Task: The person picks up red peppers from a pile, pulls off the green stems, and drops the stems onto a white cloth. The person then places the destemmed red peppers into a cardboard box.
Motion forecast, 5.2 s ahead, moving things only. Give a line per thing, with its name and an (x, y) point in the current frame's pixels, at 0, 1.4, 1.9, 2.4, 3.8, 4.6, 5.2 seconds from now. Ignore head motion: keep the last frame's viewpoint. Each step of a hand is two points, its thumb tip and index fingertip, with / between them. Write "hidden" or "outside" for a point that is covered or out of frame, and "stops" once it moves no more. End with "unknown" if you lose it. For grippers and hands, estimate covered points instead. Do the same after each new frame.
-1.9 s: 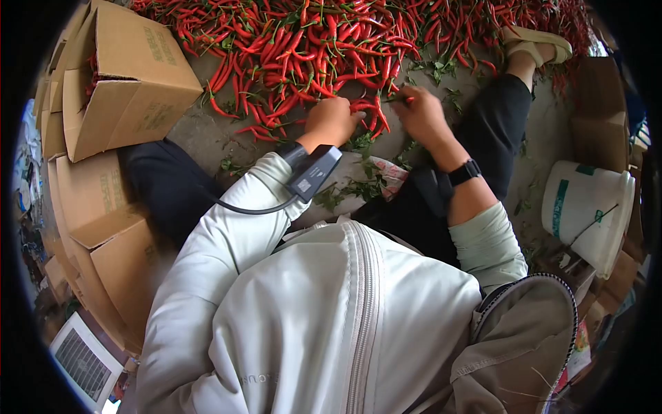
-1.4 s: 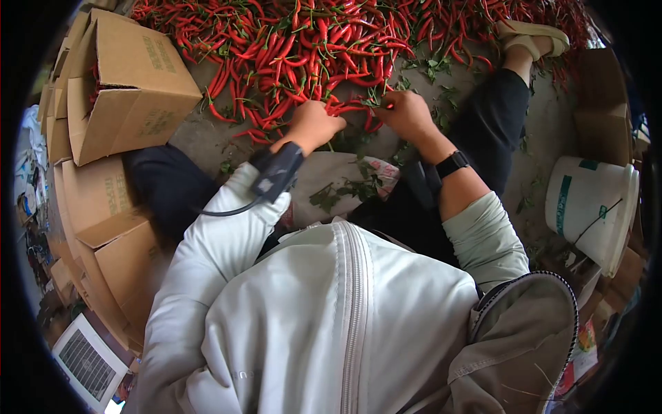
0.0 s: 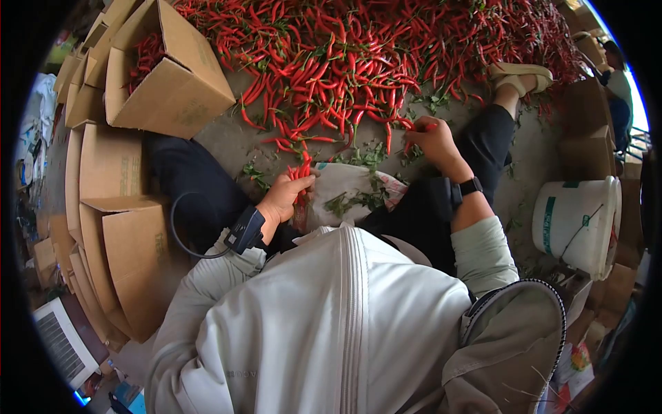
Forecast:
bunch of red peppers: (301, 172) (322, 167) (324, 176) (322, 177) (117, 48) hidden hidden
left hand: (313, 178)/(316, 174) (336, 170)/(338, 172) (335, 175)/(347, 171) (329, 176)/(337, 176) (120, 38)/(116, 38) (318, 103)/(320, 82) (308, 105)/(309, 97)
right hand: (409, 135)/(413, 134) (502, 140)/(490, 137) (342, 144)/(320, 140) (341, 154)/(331, 153) (362, 164)/(358, 153) (367, 120)/(360, 101) (360, 134)/(353, 117)

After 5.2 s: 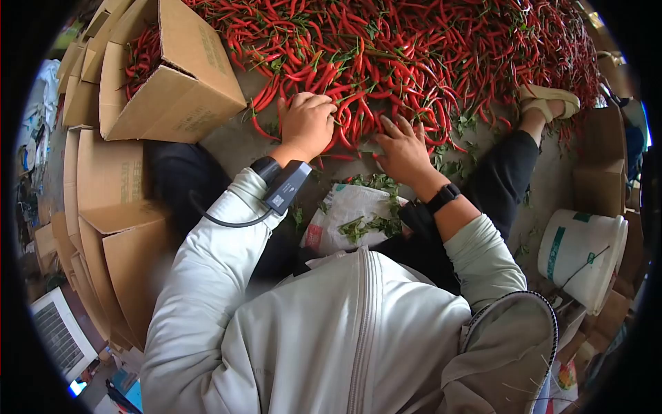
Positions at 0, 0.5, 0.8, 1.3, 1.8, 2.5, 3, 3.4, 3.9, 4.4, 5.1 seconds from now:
bunch of red peppers: hidden hidden hidden hidden hidden (333, 152) (338, 157) (315, 178) (337, 222) (371, 207) (351, 207)
red pepper: hidden hidden hidden hidden hidden hidden hidden (402, 185) (408, 192) (414, 200) hidden
left hand: (329, 120)/(331, 111) (346, 184)/(350, 175) (352, 218)/(353, 209) (351, 151)/(335, 149) (344, 149)/(349, 141) (343, 157)/(341, 157) (338, 163)/(339, 153) (332, 182)/(328, 176) (352, 229)/(350, 223) (393, 220)/(382, 208) (368, 215)/(362, 202)
right hand: (384, 156)/(378, 136) (374, 194)/(372, 174) (364, 204)/(364, 195) (391, 144)/(400, 136) (387, 165)/(387, 151) (395, 159)/(393, 145) (396, 158)/(397, 148) (410, 165)/(410, 167) (618, 229)/(618, 223) (461, 184)/(433, 179) (365, 208)/(353, 190)

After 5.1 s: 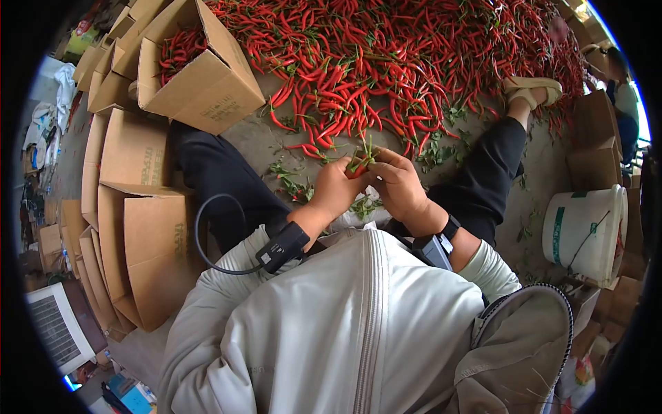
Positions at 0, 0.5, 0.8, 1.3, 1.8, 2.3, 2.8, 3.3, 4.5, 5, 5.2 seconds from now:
bunch of red peppers with green stems: hidden hidden hidden hidden hidden hidden hidden (368, 185) (341, 156) (334, 174) (337, 175)
left hand: (373, 176)/(367, 168) (373, 188)/(373, 183) (354, 173)/(354, 164) (152, 31)/(145, 33) (330, 156)/(333, 149) (331, 159)/(333, 153) (342, 173)/(344, 167) (361, 151)/(379, 159) (364, 154)/(365, 152) (356, 172)/(355, 173) (359, 172)/(357, 174)
right hand: (370, 163)/(359, 152) (364, 163)/(353, 169) (366, 162)/(353, 164) (386, 167)/(380, 164) (401, 149)/(399, 141) (398, 140)/(400, 128) (403, 138)/(407, 126) (375, 182)/(364, 168) (370, 170)/(369, 166) (600, 176)/(602, 171) (616, 189)/(617, 182)

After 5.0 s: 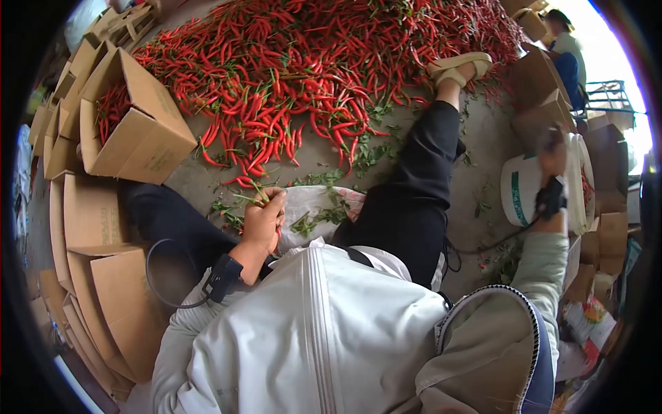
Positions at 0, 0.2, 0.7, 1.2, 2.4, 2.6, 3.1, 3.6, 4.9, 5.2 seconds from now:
bunch of red peppers with green stems: (263, 202) (267, 201) (254, 207) (261, 202) (266, 216) (264, 214) (257, 207) (261, 210) (267, 219) (264, 226)
long red pepper: hidden hidden hidden hidden hidden hidden hidden hidden (376, 120) (418, 114)
left hand: (283, 194)/(283, 196) (286, 194)/(286, 196) (265, 195)/(270, 198) (274, 191)/(276, 192) (278, 200)/(273, 205) (273, 196)/(270, 202) (265, 191)/(262, 195) (268, 193)/(266, 197) (276, 209)/(275, 210) (272, 213)/(271, 214)
right hand: (547, 131)/(548, 125) (568, 138)/(568, 130) (339, 153)/(347, 148) (336, 149)/(343, 145) (339, 152)/(339, 151) (360, 136)/(356, 143) (333, 103)/(334, 100) (316, 153)/(310, 145) (374, 132)/(381, 138) (415, 117)/(407, 126)

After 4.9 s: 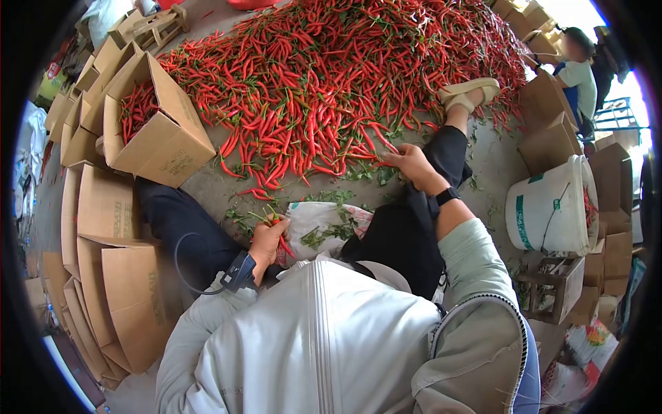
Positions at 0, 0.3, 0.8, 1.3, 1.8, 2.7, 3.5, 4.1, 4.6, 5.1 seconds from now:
bunch of red peppers with green stems: (278, 230) (275, 236) (280, 236) (275, 231) (261, 179) (267, 182) (288, 193) (274, 195) (245, 181) hidden
long red pepper: (386, 143) (426, 138) hidden hidden hidden hidden hidden hidden hidden hidden
left hand: (287, 221)/(286, 222) (283, 225)/(282, 226) (291, 225)/(288, 225) (285, 222)/(283, 220) (274, 177)/(270, 177) (279, 173)/(284, 167) (307, 195)/(301, 184) (274, 185)/(282, 176) (239, 162)/(248, 158) (115, 98)/(110, 99)
right hand: (383, 154)/(390, 160) (422, 141)/(415, 150) (600, 186)/(595, 175) (372, 153)/(369, 145) (318, 141)/(323, 140) (339, 161)/(331, 159) (311, 218)/(294, 174) (334, 193)/(322, 167) (341, 190)/(333, 178) (341, 191)/(333, 178)

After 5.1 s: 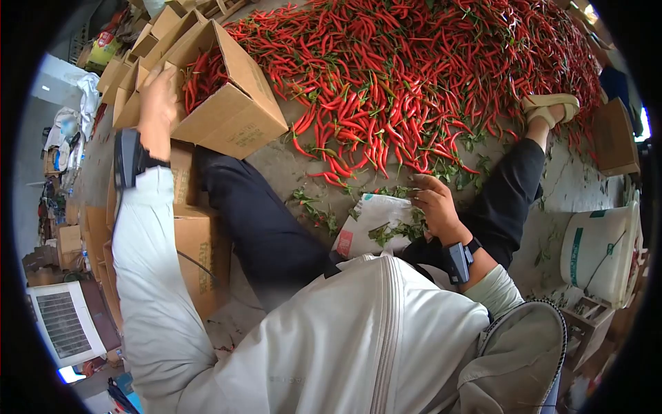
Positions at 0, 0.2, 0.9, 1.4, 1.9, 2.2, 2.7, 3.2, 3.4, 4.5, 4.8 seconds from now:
small bunch of red peppers: hidden hidden hidden hidden hidden (368, 159) (359, 167) (377, 174) (384, 177) (361, 176) (354, 190)
pair of red peppers: hidden hidden hidden hidden hidden (455, 140) (443, 161) hidden hidden hidden hidden
left hand: (175, 66)/(169, 67) (216, 102)/(212, 86) (362, 188)/(363, 180) (391, 165)/(391, 158) (366, 170)/(369, 160) (367, 170)/(368, 158) (364, 173)/(370, 168) (374, 179)/(383, 173) (373, 179)/(380, 176) (373, 180)/(372, 167) (370, 184)/(371, 180)
right hand: (420, 192)/(414, 177) (426, 183)/(421, 170) (429, 166)/(432, 162) (428, 173)/(430, 160) (439, 154)/(440, 145) (449, 145)/(453, 140) (450, 147)/(442, 145) (420, 178)/(422, 169) (420, 175)/(423, 167) (466, 156)/(468, 151) (459, 164)/(463, 167)

